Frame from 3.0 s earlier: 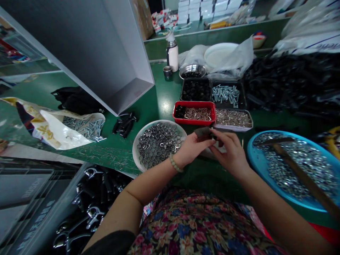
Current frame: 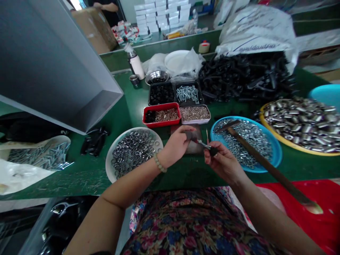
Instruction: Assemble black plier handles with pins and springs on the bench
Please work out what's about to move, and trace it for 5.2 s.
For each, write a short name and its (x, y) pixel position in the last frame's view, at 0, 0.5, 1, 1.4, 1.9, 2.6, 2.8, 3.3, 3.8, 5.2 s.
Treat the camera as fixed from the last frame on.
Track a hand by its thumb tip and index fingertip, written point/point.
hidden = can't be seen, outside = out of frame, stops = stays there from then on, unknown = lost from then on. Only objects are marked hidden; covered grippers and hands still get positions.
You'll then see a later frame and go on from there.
wooden-handled hammer: (260, 159) (260, 159) (260, 159) (260, 159) (260, 159) (260, 159) (260, 159) (260, 159) (260, 159) (224, 139)
black knob with screw: (211, 149) (198, 149) (196, 148) (186, 152) (196, 165) (186, 150) hidden hidden hidden hidden
black slotted plastic handle: (84, 118) (121, 130) (151, 141) (172, 148) (182, 155) (177, 147) (182, 136) (185, 140) stops
left hand: (191, 139)/(198, 142) (168, 141)/(174, 142) (107, 118)/(103, 113) (179, 145)/(174, 140) (192, 162)/(187, 151) (186, 155)/(180, 138) (185, 147)/(185, 136) (184, 147)/(187, 135) (186, 147)/(185, 134) (186, 146)/(188, 138)
right hand: (214, 152)/(210, 148) (202, 154)/(201, 149) (199, 151)/(198, 147) (191, 162)/(182, 155) (199, 167)/(195, 162) (186, 151)/(189, 147) (175, 118)/(175, 118) (169, 111)/(169, 112) (190, 133)/(189, 135) (219, 139)/(216, 129)

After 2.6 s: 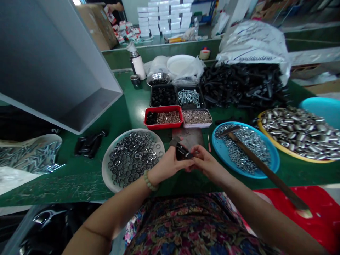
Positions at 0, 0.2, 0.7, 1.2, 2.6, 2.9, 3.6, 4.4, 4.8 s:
wooden-handled hammer: (258, 163) (258, 163) (258, 163) (258, 163) (228, 144) (261, 153) stops
black slotted plastic handle: (182, 152) (185, 140) (187, 143) (188, 145) (189, 145) (188, 138) (183, 140) (185, 144) (187, 143)
left hand: (192, 160)/(184, 142) (188, 151)/(187, 140) (186, 151)/(189, 139) (188, 152)/(187, 137) (188, 150)/(189, 142) (183, 133)/(191, 134) (188, 137)/(177, 127) (179, 130)/(181, 130) (190, 136)/(182, 130)
right hand: (192, 156)/(194, 152) (179, 121)/(178, 122) (172, 114)/(171, 115) (193, 137)/(191, 138) (222, 144)/(218, 134) (258, 139)/(257, 136) (285, 124)/(282, 125) (274, 124)/(282, 121) (288, 120)/(295, 120)

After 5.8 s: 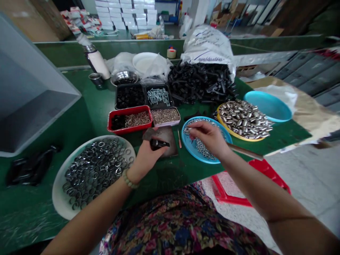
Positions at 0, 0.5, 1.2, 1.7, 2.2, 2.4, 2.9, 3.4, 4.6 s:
black slotted plastic handle: (158, 145) (147, 143) (154, 142) (147, 134) (149, 154) (150, 162) (152, 172) (144, 144) (152, 149)
black curved plastic handle: hidden hidden hidden hidden (180, 129) (171, 150) (179, 170) (161, 138) (150, 139)
steel coil spring: (188, 131) (170, 140) (164, 141) (146, 128) (149, 137) (152, 144) (160, 147) (156, 140) (161, 140)
left hand: (167, 147)/(157, 132) (157, 144)/(153, 131) (160, 145)/(158, 130) (148, 130)/(148, 128) (150, 140)/(145, 147) (154, 147)/(150, 152) (160, 152)/(154, 157) (150, 148)/(152, 142) (140, 125)/(141, 123)
right hand: (193, 130)/(192, 126) (170, 140)/(169, 139) (163, 139)/(163, 139) (188, 87)/(193, 85) (177, 122)/(181, 117) (170, 132)/(168, 139) (157, 141)/(164, 152) (145, 119)/(147, 122) (164, 134)/(166, 135)

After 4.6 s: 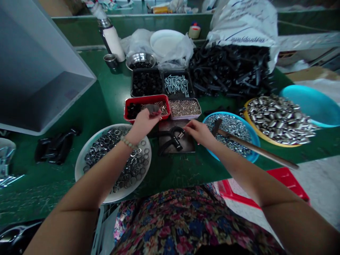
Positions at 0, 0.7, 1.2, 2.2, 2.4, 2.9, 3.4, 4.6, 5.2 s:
wooden-handled hammer: (249, 145) (253, 150) (218, 146) hidden hidden (249, 147) (249, 147) (249, 147) (217, 145)
black slotted plastic handle: (169, 144) (174, 144) (174, 144) (172, 137) (171, 143) (171, 143) (171, 143) (176, 139) (174, 138)
black curved plastic handle: (168, 132) (178, 131) (176, 131) (183, 148) stops
left hand: (159, 117)/(160, 114) (172, 138)/(170, 140) (169, 146)/(173, 136) (173, 141)/(168, 143) (179, 115)/(175, 116) (183, 105)/(182, 105) (183, 100)/(182, 101) (176, 140)/(174, 141) (176, 146)/(174, 144)
right hand: (184, 129)/(186, 130) (217, 133)/(220, 129) (200, 135)/(196, 130) (191, 110)/(192, 108) (185, 106)/(186, 106) (189, 128)/(187, 129) (186, 131)/(185, 132) (200, 126)/(197, 119) (210, 140)/(204, 128)

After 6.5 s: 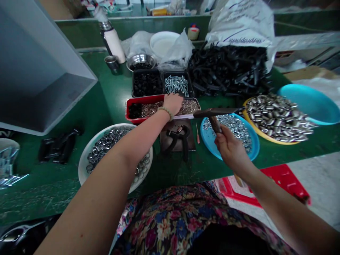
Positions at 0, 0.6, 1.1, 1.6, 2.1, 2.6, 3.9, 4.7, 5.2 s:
wooden-handled hammer: (223, 140) (219, 146) (218, 150) (215, 151) (207, 150) (239, 146) (242, 148) stops
black slotted plastic handle: (171, 143) (171, 143) (178, 134) (178, 137) (172, 139) (174, 142) (187, 129) hidden hidden
black curved plastic handle: (185, 144) (185, 144) (185, 144) (186, 145) (186, 145) (187, 144) (198, 139) hidden hidden
left hand: (182, 104)/(181, 104) (181, 121)/(184, 119) (183, 135)/(179, 135) (180, 144)/(178, 140) (171, 154)/(173, 147) (135, 111)/(135, 110) (164, 140)/(161, 132) unknown
right hand: (217, 135)/(214, 125) (216, 141)/(211, 134) (214, 144)/(208, 136) (209, 147)/(204, 137) (201, 148)/(195, 135) (213, 140)/(217, 136) (196, 146)/(193, 133) unknown

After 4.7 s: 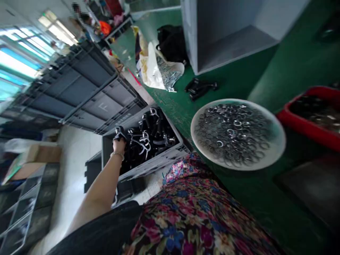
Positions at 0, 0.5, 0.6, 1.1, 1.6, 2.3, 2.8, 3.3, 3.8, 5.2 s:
silver screw: hidden hidden outside outside outside (319, 203) (339, 213) hidden hidden outside
small black knob: hidden hidden hidden hidden outside (331, 215) (332, 227) hidden hidden outside

